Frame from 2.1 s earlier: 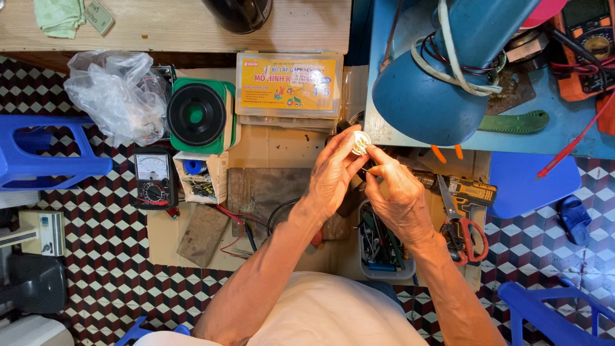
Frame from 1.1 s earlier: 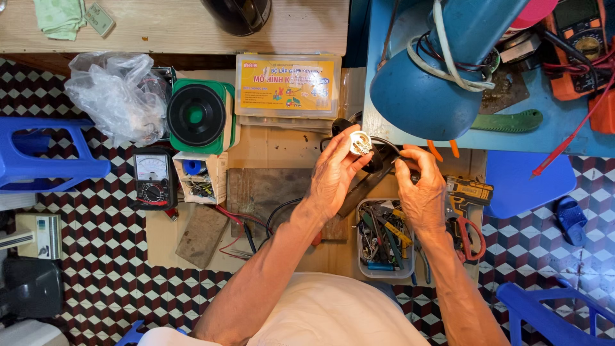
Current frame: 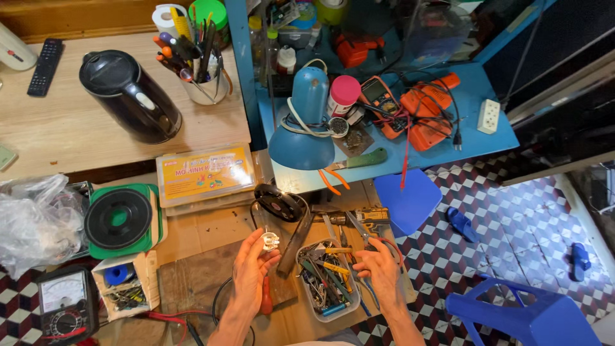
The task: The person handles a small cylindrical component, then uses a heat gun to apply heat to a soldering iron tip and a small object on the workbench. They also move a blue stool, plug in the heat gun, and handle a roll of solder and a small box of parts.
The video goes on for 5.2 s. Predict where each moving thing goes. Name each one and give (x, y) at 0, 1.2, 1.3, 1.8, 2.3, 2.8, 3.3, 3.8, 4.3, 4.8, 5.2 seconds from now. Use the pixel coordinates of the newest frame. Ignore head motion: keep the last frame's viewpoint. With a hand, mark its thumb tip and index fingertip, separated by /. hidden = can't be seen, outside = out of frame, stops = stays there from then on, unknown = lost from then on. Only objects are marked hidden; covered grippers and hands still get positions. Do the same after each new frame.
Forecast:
small white round component: (270, 240) (370, 271) (368, 275) (396, 259) (421, 209) (378, 184) (333, 157) stops
orange soldering gun: (430, 133) (430, 133) (430, 133) (430, 133) (430, 133) (430, 133) (437, 120) (452, 120) (488, 133) (505, 152) (509, 155)
black power plug: (457, 140) (457, 140) (463, 131) (517, 96) (506, 95) (497, 94) stops
left hand: (259, 241)/(263, 232) (356, 263)/(358, 261) (353, 267)/(357, 265) (380, 248)/(386, 245) (408, 209)/(410, 207) (308, 159)/(302, 165) (451, 145)/(438, 119) (462, 150)/(455, 118) (496, 163)/(478, 134) (520, 178)/(487, 155) (528, 183)/(496, 159)
right hand: (369, 252)/(369, 241) (466, 130)/(482, 114) (462, 134)/(459, 131) (518, 97)/(514, 95) (492, 101)/(500, 70) (473, 112)/(473, 114) (450, 115)/(445, 121) (475, 124)/(467, 125) (529, 119)/(517, 120) (556, 135)/(544, 135) (553, 137)/(543, 140)

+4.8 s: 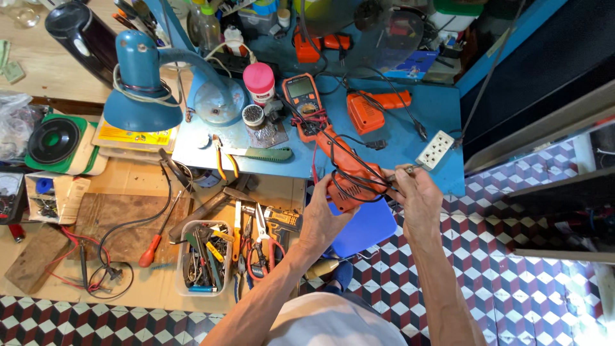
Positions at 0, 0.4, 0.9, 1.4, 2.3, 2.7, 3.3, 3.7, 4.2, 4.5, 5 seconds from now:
orange soldering gun: (352, 177) (353, 182) (351, 189) (343, 189) (365, 211) (362, 216) (362, 220) (391, 217) (391, 233) (391, 244) (359, 219)
left hand: (360, 208)/(332, 174) (360, 215)/(331, 179) (358, 221)/(329, 186) (359, 219)/(324, 189) (339, 237)/(323, 215) (319, 196)/(313, 192) (348, 244)/(351, 239) (314, 257)/(327, 260) (377, 215)/(363, 187) (373, 244)/(356, 228) (348, 224)/(327, 213)
right hand: (403, 172)/(397, 170) (404, 175)/(397, 176) (398, 175)/(393, 174) (394, 183)/(383, 173) (371, 220)/(379, 197) (369, 218)/(375, 201) (374, 209)/(366, 204) (410, 203)/(399, 198) (389, 229)/(389, 200) (387, 246)/(381, 213) (392, 257)/(394, 247)

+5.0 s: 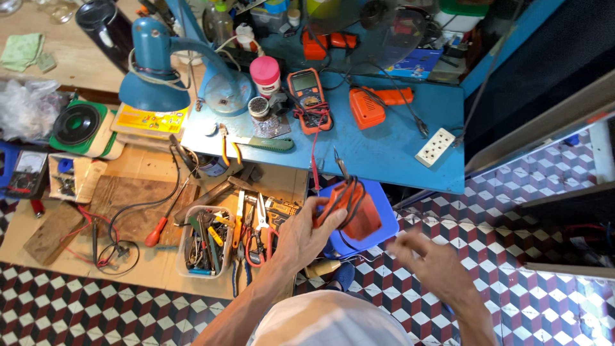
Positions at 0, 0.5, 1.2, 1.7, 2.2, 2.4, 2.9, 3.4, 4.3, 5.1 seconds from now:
orange soldering gun: (354, 210) (381, 237) (365, 225) (370, 196) (403, 224) (412, 224) (371, 153) (377, 145) stops
left hand: (343, 215)/(326, 206) (366, 239)/(353, 238) (348, 225)/(336, 222) (342, 197)/(346, 206) (356, 188)/(359, 199) (290, 186)/(296, 185) (318, 270)/(326, 275) (366, 277)/(360, 303) (342, 198)/(344, 203) (337, 203)/(332, 198)
right hand: (387, 254)/(391, 246) (426, 201)/(374, 204) (473, 231)/(454, 227) (427, 237)/(416, 226) (415, 212)/(405, 212) (428, 214)/(412, 212) (373, 143)/(370, 146) (387, 224)/(375, 224) outside (486, 315)/(480, 315)

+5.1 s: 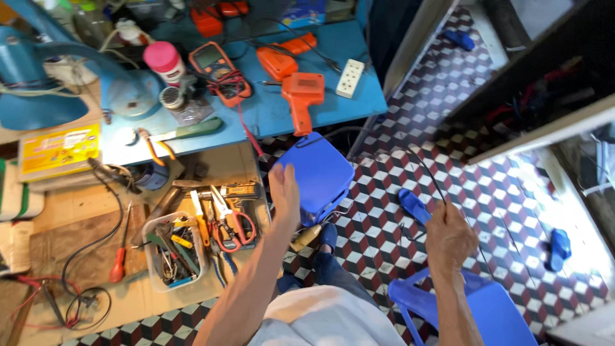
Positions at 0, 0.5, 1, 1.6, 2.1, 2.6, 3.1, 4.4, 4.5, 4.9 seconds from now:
left hand: (291, 167)/(287, 165) (396, 207)/(411, 215) (266, 245)/(276, 249) (380, 236)/(383, 237) (340, 190)/(349, 188) (363, 166)/(368, 169) (370, 178)/(353, 166) (350, 197)/(337, 194) stops
right hand: (442, 207)/(439, 210) (403, 218)/(406, 220) (444, 199)/(436, 198) (464, 224)/(443, 231) (367, 248)/(364, 238) (352, 121)/(345, 126) (377, 79)/(378, 71) (367, 80)/(363, 81) (367, 80)/(363, 81) (362, 82)/(360, 83)

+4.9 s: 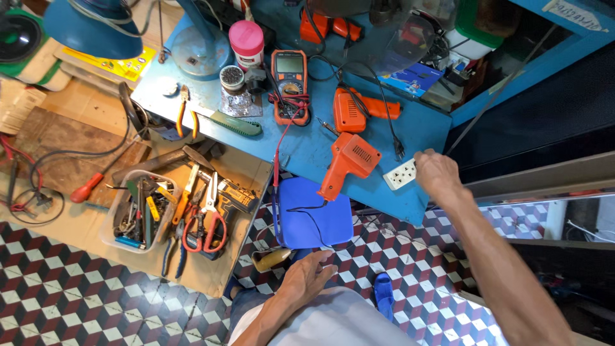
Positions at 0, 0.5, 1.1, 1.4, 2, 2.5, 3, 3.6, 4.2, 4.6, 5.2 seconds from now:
orange soldering gun: (352, 159) (357, 156) (360, 180) (266, 263) (116, 334) (87, 299) (17, 251) (173, 219) (340, 169) (338, 159) (307, 140)
small round tin of screws: (232, 77) (232, 77) (232, 77) (232, 77) (232, 77) (232, 77) (232, 77) (232, 77) (233, 81) (232, 81) (144, 135)
left hand: (333, 271)/(327, 255) (314, 270)/(306, 255) (264, 289)/(261, 273) (196, 225)/(222, 218) (124, 223)/(145, 239) (100, 201)/(118, 211) (79, 174)/(88, 185) (136, 116)/(151, 136) (225, 81)/(221, 44) (223, 85)/(219, 54) (132, 135)/(133, 104)
right hand: (421, 162)/(419, 160) (333, 166)/(333, 168) (328, 196)/(333, 193) (253, 248)/(261, 237) (130, 302)/(133, 288) (106, 278)/(114, 264) (65, 223)/(82, 213) (159, 209)/(178, 211) (328, 160)/(324, 173) (318, 164)/(314, 180) (220, 119)/(226, 103)

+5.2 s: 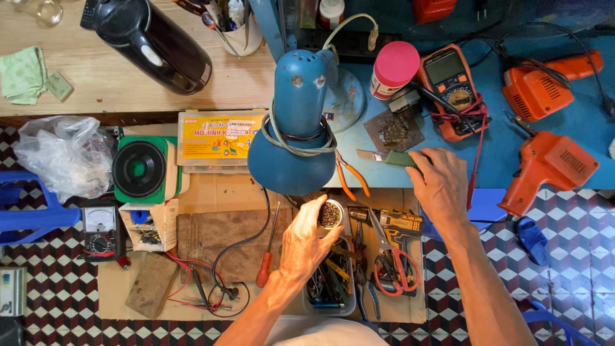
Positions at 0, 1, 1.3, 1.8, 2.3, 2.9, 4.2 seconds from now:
orange soldering gun: (552, 165) (552, 165) (552, 165) (522, 223) (497, 236) hidden hidden
small round tin of screws: (330, 214) (353, 170) (349, 181) stops
green utility knife: (399, 159) (448, 160) stops
orange-handled cutting pliers: (349, 177) (385, 161) (385, 175) stops
blue solder spool: (139, 216) (139, 216) (139, 216) (139, 216) (139, 216) (139, 216) (116, 234)
red-handled screwdriver: (265, 261) (265, 261) (265, 261) (265, 270) (264, 269) (266, 277) (273, 265)
clear plastic tub of tools: (330, 279) (330, 279) (330, 279) (330, 279) (330, 279) (325, 296) (342, 277)
left hand: (339, 228)/(324, 196) (361, 179)/(343, 146) (339, 211)/(338, 190) (279, 286)/(278, 281) (265, 296)/(268, 290) (245, 311)/(247, 302) (126, 240)/(95, 234)
right hand: (407, 170)/(412, 152) (406, 167)/(412, 163) (534, 185)/(556, 196) (541, 220)/(515, 222) (346, 314)/(349, 308) (314, 304)/(324, 277) (329, 321)/(345, 301)

